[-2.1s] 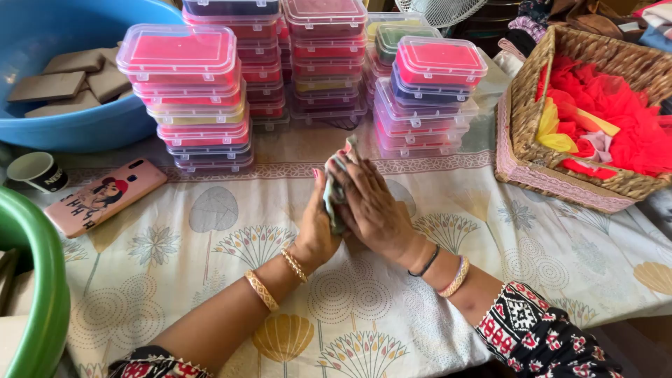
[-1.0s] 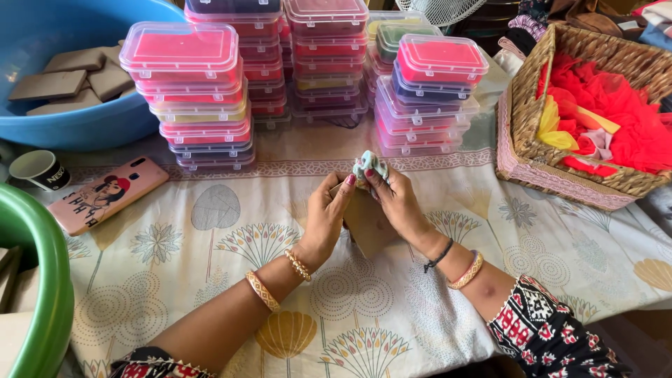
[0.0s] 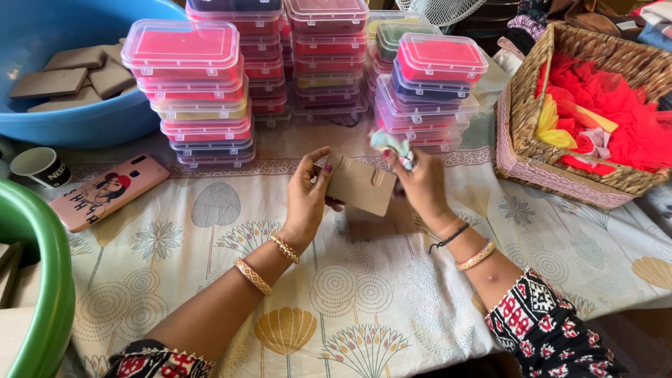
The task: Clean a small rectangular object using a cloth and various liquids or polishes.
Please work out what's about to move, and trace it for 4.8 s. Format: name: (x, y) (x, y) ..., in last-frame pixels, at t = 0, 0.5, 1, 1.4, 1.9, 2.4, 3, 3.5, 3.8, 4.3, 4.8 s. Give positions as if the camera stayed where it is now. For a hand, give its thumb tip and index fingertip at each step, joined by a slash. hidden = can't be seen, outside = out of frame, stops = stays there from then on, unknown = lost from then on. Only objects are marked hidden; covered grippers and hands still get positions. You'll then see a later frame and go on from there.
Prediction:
light blue floral cloth: (392, 147) (352, 193) (389, 168) (374, 189) (367, 215) (364, 221) (392, 198) (366, 209) (379, 193) (388, 211) (411, 144)
tan rectangular wallet: (359, 184) (337, 177) (329, 169) stops
tan rectangular wallet: (378, 222) (378, 222) (378, 222) (382, 217) (359, 219) (370, 219) (382, 219) (375, 224) (382, 218) (376, 218) (374, 191)
left hand: (330, 168)/(330, 150) (327, 171)/(323, 149) (315, 180)/(290, 141) (366, 248)/(358, 188) (365, 246)/(362, 171) (365, 246)/(362, 171) (365, 246)/(364, 178) (366, 246)/(366, 174) (366, 246)/(368, 172) (367, 246)/(370, 173) (355, 187)/(353, 186)
right hand: (383, 160)/(394, 171) (364, 189)/(345, 178) (408, 179)/(408, 147) (375, 195)/(371, 183) (368, 219)/(373, 210) (363, 231)/(358, 219) (390, 207)/(387, 201) (365, 220)/(366, 206) (377, 213)/(374, 201) (387, 228)/(386, 218) (416, 149)/(415, 145)

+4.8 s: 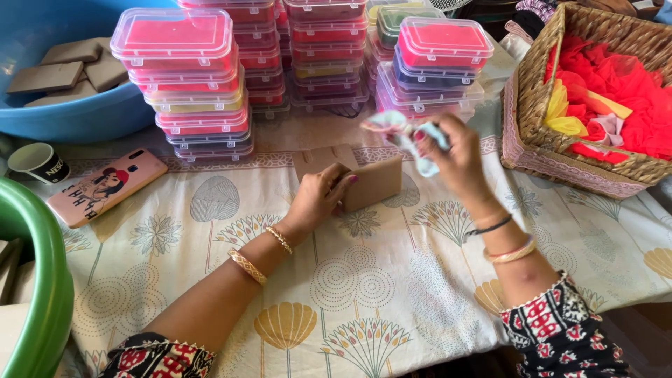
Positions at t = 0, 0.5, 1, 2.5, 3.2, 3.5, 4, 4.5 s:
light blue floral cloth: (410, 135) (362, 184) (412, 160) (384, 185) (382, 189) (388, 188) (406, 173) (373, 185)
tan rectangular wallet: (323, 161) (323, 161) (323, 161) (323, 161) (351, 167) (358, 170) (355, 173) (345, 177)
tan rectangular wallet: (372, 184) (372, 207) (374, 184) (324, 162) (348, 172) (354, 179) (354, 179) (344, 182)
left hand: (354, 180)/(352, 179) (364, 194)/(360, 190) (350, 175)/(349, 180) (297, 153)/(293, 145) (330, 189)/(339, 153) (337, 192)/(340, 157) (346, 191)/(342, 168) (349, 196)/(345, 172)
right hand: (415, 140)/(414, 136) (355, 211)/(365, 171) (413, 152)/(410, 151) (372, 177)/(377, 166) (362, 186)/(373, 169) (368, 188)/(380, 163) (428, 132)/(429, 136) (373, 187)/(354, 155)

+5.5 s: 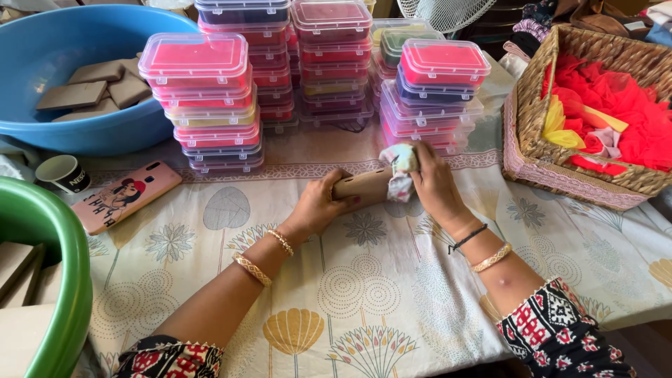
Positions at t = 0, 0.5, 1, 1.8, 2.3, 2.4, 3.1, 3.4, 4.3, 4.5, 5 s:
light blue floral cloth: (400, 170) (393, 178) (398, 176) (380, 176) (390, 175) (391, 176) (387, 172) (367, 189) (532, 145) (574, 173) (568, 178)
tan rectangular wallet: (362, 180) (357, 179) (370, 195) (372, 200) hidden hidden hidden hidden hidden hidden hidden
tan rectangular wallet: (363, 189) (359, 189) (375, 201) (371, 206) (380, 203) (380, 203) (363, 193) (354, 195) (344, 179) stops
left hand: (357, 202)/(350, 180) (354, 198)/(346, 181) (373, 216)/(365, 196) (362, 204)/(360, 165) (368, 217)/(370, 171) (369, 218)/(371, 173) (359, 220)/(343, 173) (358, 220)/(344, 176) (340, 203)/(323, 161) stops
right hand: (400, 166)/(401, 155) (385, 177)/(385, 166) (393, 160)/(389, 175) (368, 184)/(389, 191) (382, 209)/(381, 176) (382, 210)/(381, 173) (386, 179)/(390, 159) (375, 200)/(373, 182) (563, 117)/(565, 120) (592, 146)/(599, 144) (587, 156)/(595, 150)

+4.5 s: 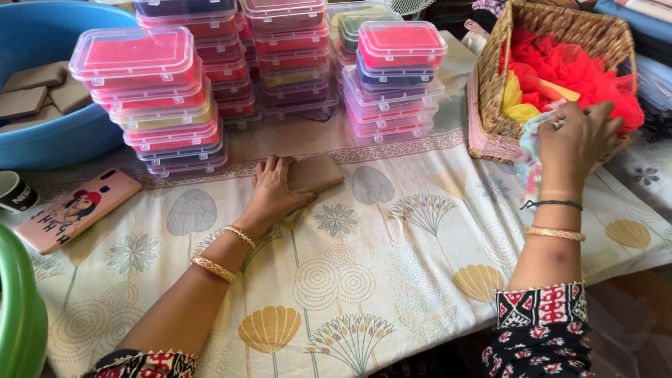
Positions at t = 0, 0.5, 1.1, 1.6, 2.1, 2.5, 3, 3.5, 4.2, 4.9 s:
yellow mesh fabric: (516, 102) (516, 102) (516, 102) (516, 102) (562, 103) (375, 204) (299, 184) (291, 186) (309, 178) (289, 209)
left hand: (314, 198)/(294, 158) (311, 198)/(291, 156) (310, 197)/(294, 158) (314, 199)/(296, 157) (312, 192)/(294, 155) (338, 201)/(319, 151) (253, 143)/(280, 128) (292, 170)/(283, 139) (303, 209)/(312, 148) (318, 173)/(305, 155)
right hand: (551, 124)/(557, 121) (548, 134)/(554, 128) (549, 132)/(553, 131) (542, 112)/(550, 111) (624, 118)/(611, 111) (419, 128)/(416, 128) (340, 138)/(346, 145) (319, 187)/(311, 144) (348, 133)/(342, 131) (316, 170)/(310, 170)

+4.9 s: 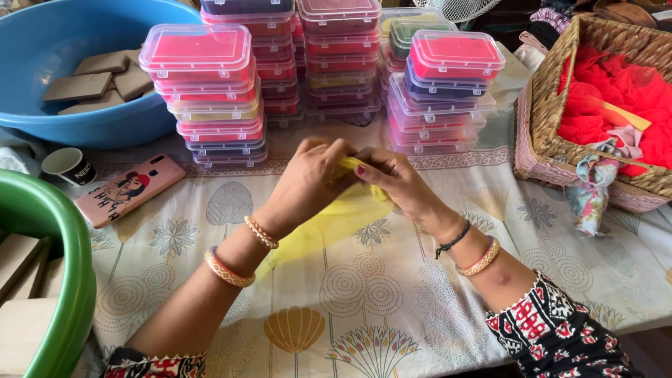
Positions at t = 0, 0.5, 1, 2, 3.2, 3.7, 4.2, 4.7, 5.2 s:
tan rectangular wallet: (352, 178) (352, 178) (352, 178) (363, 173) (320, 210) (320, 211) (334, 204) (348, 193) (350, 198)
yellow mesh fabric: (334, 213) (325, 197) (322, 250) (322, 257) (319, 260) (321, 260) (325, 251) (338, 230) (341, 236)
left hand: (360, 178)/(349, 158) (342, 159)/(346, 140) (329, 150)/(331, 135) (327, 175)/(327, 166) (313, 167)/(308, 154) (318, 169)/(320, 156) (326, 169)/(330, 158) (328, 169)/(333, 147) (333, 214)/(338, 191)
right hand: (357, 174)/(351, 174) (343, 209)/(339, 158) (362, 286)/(358, 291) (369, 195)/(377, 158) (338, 212)/(330, 192) (352, 184)/(354, 160) (370, 168)/(365, 154) (375, 171)/(374, 139) (379, 210)/(368, 199)

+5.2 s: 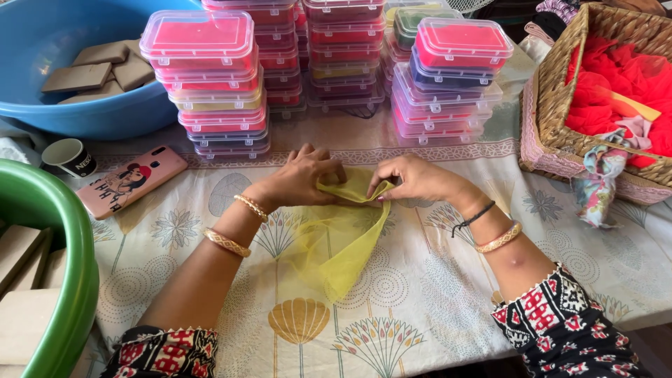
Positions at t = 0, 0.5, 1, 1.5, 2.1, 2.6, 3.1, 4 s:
tan rectangular wallet: (352, 190) (356, 187) (359, 180) (359, 179) (356, 184) (359, 186) (362, 186) (361, 174)
yellow mesh fabric: (342, 228) (342, 226) (358, 215) (346, 220) (348, 219) (359, 218) (353, 218) (348, 165)
left hand: (335, 206)/(339, 183) (340, 208)/(351, 181) (347, 198)/(354, 172) (357, 199)/(357, 190) (347, 200)/(355, 190) (343, 200)/(366, 185) (343, 199)/(366, 186) (318, 187)/(329, 177)
right hand: (381, 202)/(369, 191) (394, 231)/(372, 214) (410, 210)/(410, 203) (373, 190)/(362, 154) (384, 229)/(359, 202) (402, 236)/(392, 214) (391, 222)/(385, 211) (387, 153)/(381, 144)

